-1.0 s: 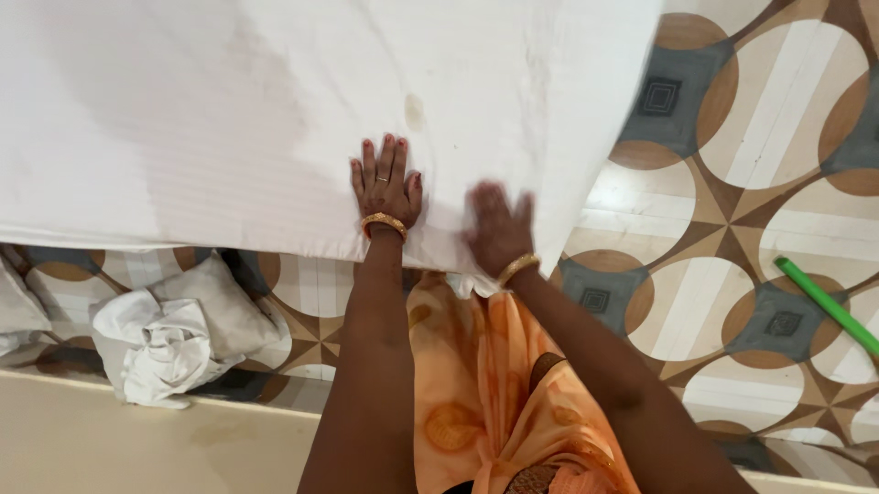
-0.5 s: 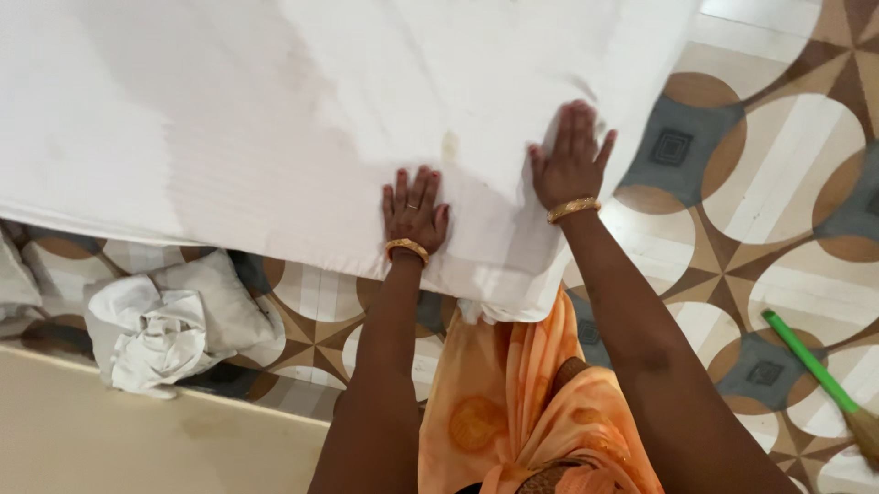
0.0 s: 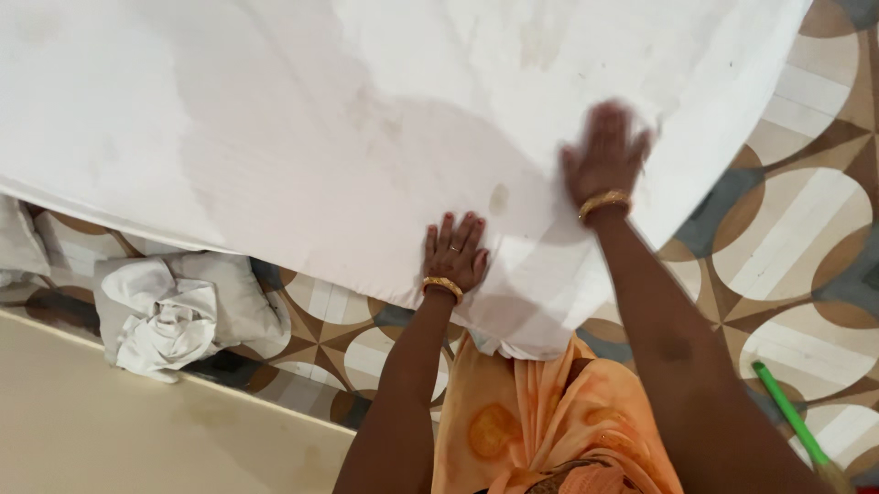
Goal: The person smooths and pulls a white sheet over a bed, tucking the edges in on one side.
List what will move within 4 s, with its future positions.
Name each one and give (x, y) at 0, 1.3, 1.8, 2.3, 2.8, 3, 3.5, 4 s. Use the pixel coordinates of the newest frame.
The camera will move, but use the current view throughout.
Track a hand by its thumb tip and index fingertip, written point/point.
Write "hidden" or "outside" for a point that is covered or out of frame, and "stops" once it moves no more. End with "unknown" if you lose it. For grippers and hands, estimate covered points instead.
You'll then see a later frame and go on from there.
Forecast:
white bed sheet: (391, 144) (500, 108) (496, 88) (489, 40) outside outside outside outside
left hand: (482, 253)/(479, 221) (554, 179)/(525, 156) (551, 182)/(524, 160) (555, 188)/(524, 165) (450, 100)/(406, 113) outside outside outside
right hand: (563, 150)/(598, 108) (608, 159)/(599, 105) (585, 191)/(578, 138) outside outside outside outside (694, 36)/outside

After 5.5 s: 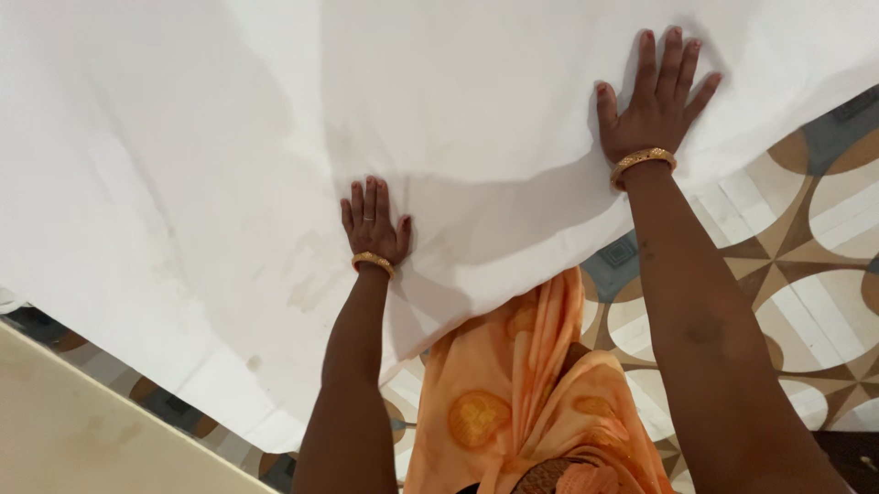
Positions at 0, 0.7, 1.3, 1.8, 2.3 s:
white bed sheet: (371, 172) (290, 242) (314, 239) (331, 233) (326, 240)
left hand: (405, 217)/(378, 184) (436, 202)/(421, 168) (437, 204)/(426, 170) (411, 210)/(399, 177) (391, 220)/(378, 190)
right hand: (603, 83)/(650, 35) (463, 205)/(495, 175) (453, 234)/(485, 207) (430, 287)/(437, 251) (415, 282)/(423, 243)

